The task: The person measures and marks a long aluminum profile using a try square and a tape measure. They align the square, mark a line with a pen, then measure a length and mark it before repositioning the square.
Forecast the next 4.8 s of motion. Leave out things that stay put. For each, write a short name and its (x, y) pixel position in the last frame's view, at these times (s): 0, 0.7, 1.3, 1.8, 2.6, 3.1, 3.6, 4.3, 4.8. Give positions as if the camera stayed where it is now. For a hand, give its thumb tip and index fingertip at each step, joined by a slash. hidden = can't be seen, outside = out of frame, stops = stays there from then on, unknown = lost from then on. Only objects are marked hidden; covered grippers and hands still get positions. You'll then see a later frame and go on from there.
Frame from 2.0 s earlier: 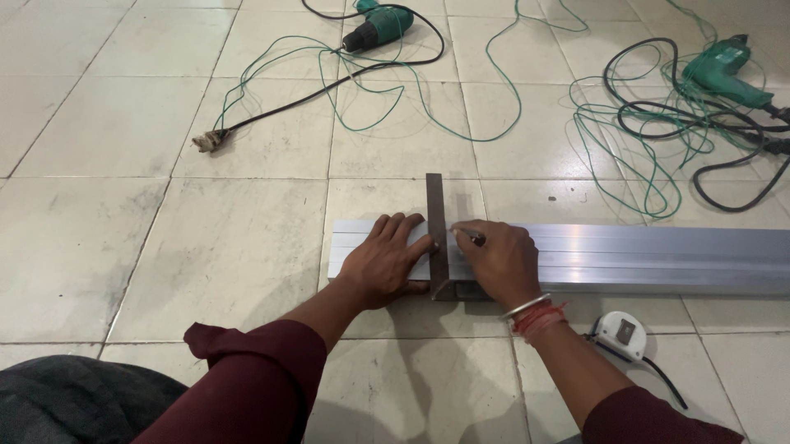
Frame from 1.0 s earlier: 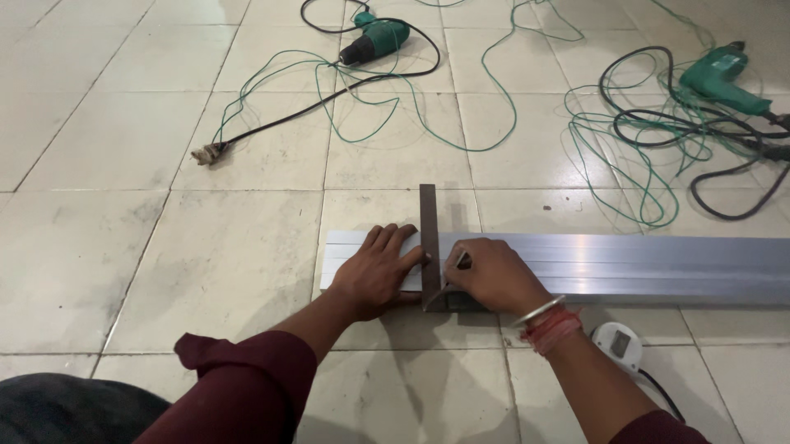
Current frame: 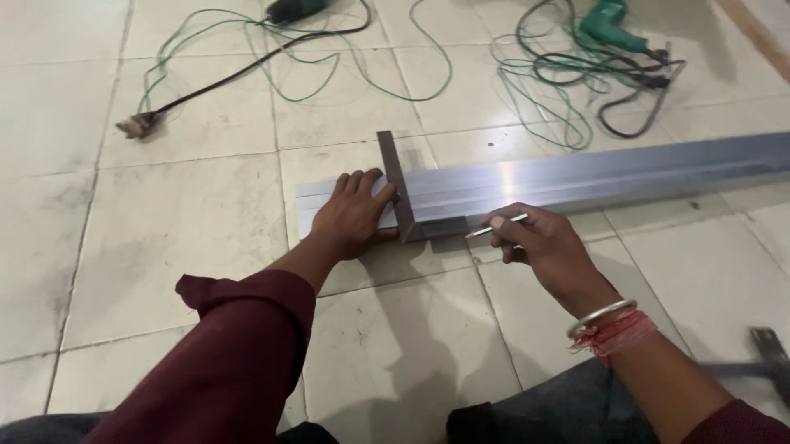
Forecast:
dark metal try square: (399, 196) (401, 196) (401, 197) (425, 193) stops
short gray pencil: (496, 226) (446, 206) (428, 219) (452, 216) (453, 216) (452, 215) (476, 205) stops
left hand: (397, 234)/(392, 188) (398, 238)/(390, 194) (400, 236)/(387, 191) (401, 236)/(391, 174) (420, 233)/(394, 181) (421, 230)/(419, 188) stops
right hand: (495, 220)/(486, 229) (440, 248)/(437, 214) (436, 244)/(422, 222) (463, 240)/(447, 219) (462, 235)/(448, 219) (461, 242)/(447, 219) (472, 237)/(471, 215) stops

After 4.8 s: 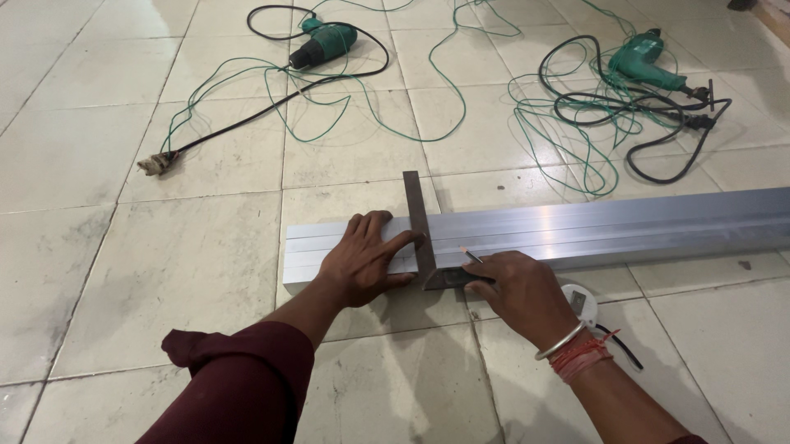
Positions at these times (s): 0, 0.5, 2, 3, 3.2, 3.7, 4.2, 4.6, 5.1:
short gray pencil: (475, 258) (473, 256) (477, 230) (450, 220) (450, 221) (456, 247) (447, 251) (457, 221) (453, 235)
right hand: (468, 289)/(469, 265) (468, 289)/(470, 266) (471, 235)/(461, 212) (439, 220)/(438, 208) (439, 221)/(437, 209) (446, 245)/(446, 240) (448, 238)/(450, 247) (447, 222)/(449, 212) (443, 236)/(440, 226)

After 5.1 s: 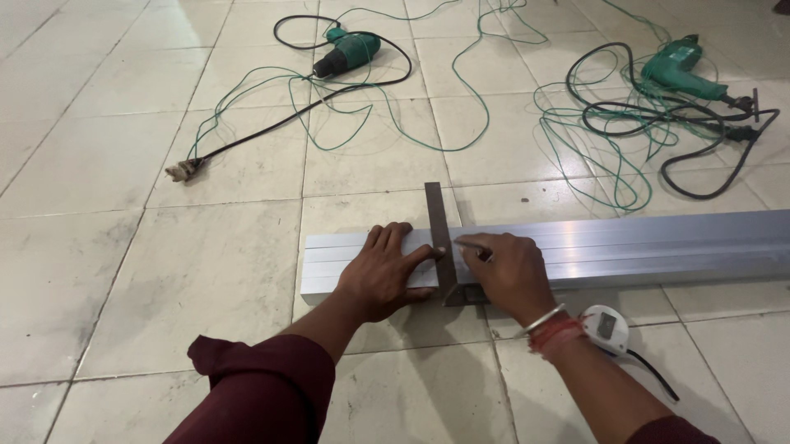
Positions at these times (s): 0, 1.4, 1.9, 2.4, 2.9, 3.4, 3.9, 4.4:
dark metal try square: (442, 252) (441, 255) (540, 394) (548, 415) stops
short gray pencil: (474, 249) (478, 290) (561, 357) (509, 277) (490, 408) (516, 427) stops
long aluminum profile: (555, 264) (555, 264) (555, 264) (555, 264) (555, 264) (547, 277) (557, 305) (573, 336)
left hand: (434, 294)/(433, 250) (436, 293)/(434, 245) (438, 294)/(425, 230) (383, 309)/(385, 230) (318, 302)/(290, 260) (319, 292)/(299, 264) (319, 317)/(295, 296) (320, 327)/(289, 318)
right hand: (464, 250)/(461, 239) (473, 308)/(473, 284) (583, 382)/(584, 367) (484, 293)/(497, 279) (476, 395)/(474, 374) (480, 303)/(478, 258) (471, 328)/(469, 265) (461, 311)/(484, 311)

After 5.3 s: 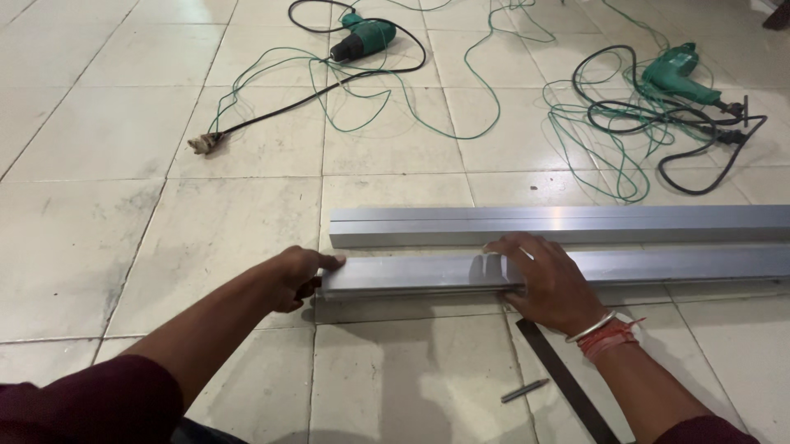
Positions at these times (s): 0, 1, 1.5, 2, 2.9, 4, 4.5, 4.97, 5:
long aluminum profile: (580, 269) (583, 250) (604, 244) (601, 257) (506, 243) stops
long aluminum profile: (559, 223) (559, 223) (559, 223) (559, 223) (563, 218) (529, 215) (516, 214) (504, 220) (505, 220)
left hand: (344, 260)/(328, 279) (370, 282)/(361, 240) (360, 281)/(364, 239) (359, 288)/(365, 250) (350, 238)/(344, 211) (331, 195)/(330, 222) (318, 190)/(319, 222) (344, 193)/(326, 243) (345, 195)/(317, 237)
right hand: (502, 296)/(490, 249) (500, 276)/(487, 235) (522, 277)/(519, 234) (519, 287)/(517, 246) (513, 242)/(511, 204) (537, 232)/(542, 194) (525, 235)/(527, 191) (511, 238)/(509, 196) (511, 239)/(508, 196)

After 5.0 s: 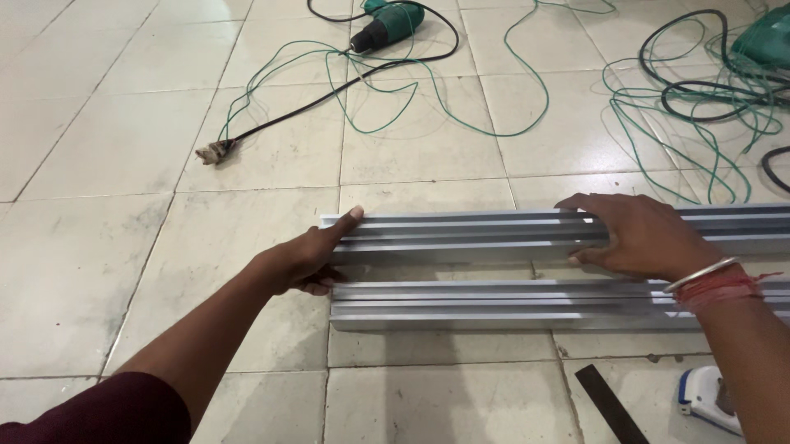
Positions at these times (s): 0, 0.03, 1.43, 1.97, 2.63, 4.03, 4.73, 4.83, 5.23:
white and blue tape measure: (707, 396) (707, 396) (707, 396) (707, 396) (692, 380) (581, 315) (626, 296) stops
long aluminum profile: (559, 303) (559, 303) (605, 318) (660, 335) (559, 365) stops
long aluminum profile: (555, 233) (556, 233) (584, 256) (638, 262) (562, 271) stops
left hand: (363, 208)/(345, 263) (364, 211)/(335, 255) (389, 341)/(388, 237) (395, 335)/(395, 241) (409, 304)/(412, 225) (337, 307)/(339, 301) (329, 334)/(331, 297) (332, 336)/(328, 297) (338, 345)/(320, 304)
right hand: (567, 261)/(564, 207) (567, 262)/(563, 207) (575, 345)/(565, 225) (654, 342)/(655, 311) (680, 398)/(685, 346) (542, 317)/(543, 300) (576, 313)/(605, 311) (574, 314)/(603, 310) (577, 320)/(606, 317)

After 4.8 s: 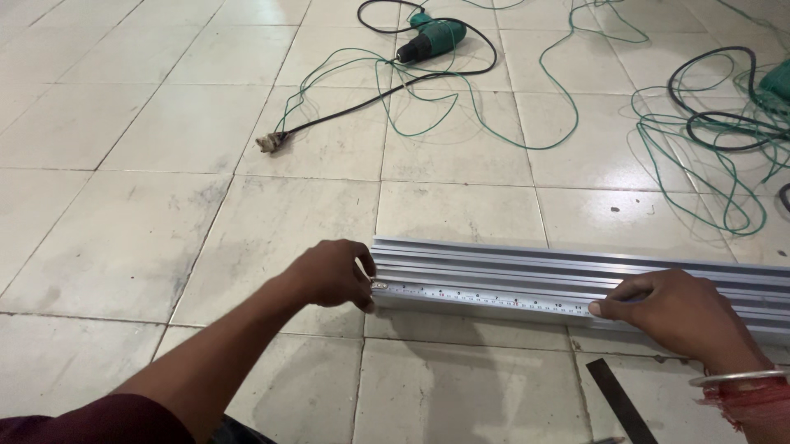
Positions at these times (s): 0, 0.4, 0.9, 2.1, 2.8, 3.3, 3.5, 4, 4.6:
white and blue tape measure: (637, 296) (637, 298) (637, 304) (637, 304) (633, 303) (631, 302) (630, 301) (630, 301) (624, 272)
long aluminum profile: (574, 308) (574, 308) (574, 308) (574, 308) (574, 308) (574, 308) (574, 308) (574, 308) (603, 297)
long aluminum profile: (578, 269) (578, 269) (578, 269) (578, 269) (578, 269) (578, 269) (592, 275) (600, 244) (600, 244)
left hand: (368, 311)/(365, 278) (373, 319)/(357, 283) (354, 321)/(362, 297) (366, 300)/(360, 311) (379, 311)/(365, 300) (384, 292)/(386, 228) (390, 283)/(402, 232) (422, 272)/(425, 231) (396, 278)/(398, 269)
right hand: (589, 312)/(616, 313) (591, 318)/(618, 320) (591, 324)/(619, 326) (594, 326)/(617, 330) (590, 324)/(618, 324) (590, 323)/(616, 323) (591, 323)/(614, 325) (589, 322)/(613, 325) (580, 290)/(602, 292)

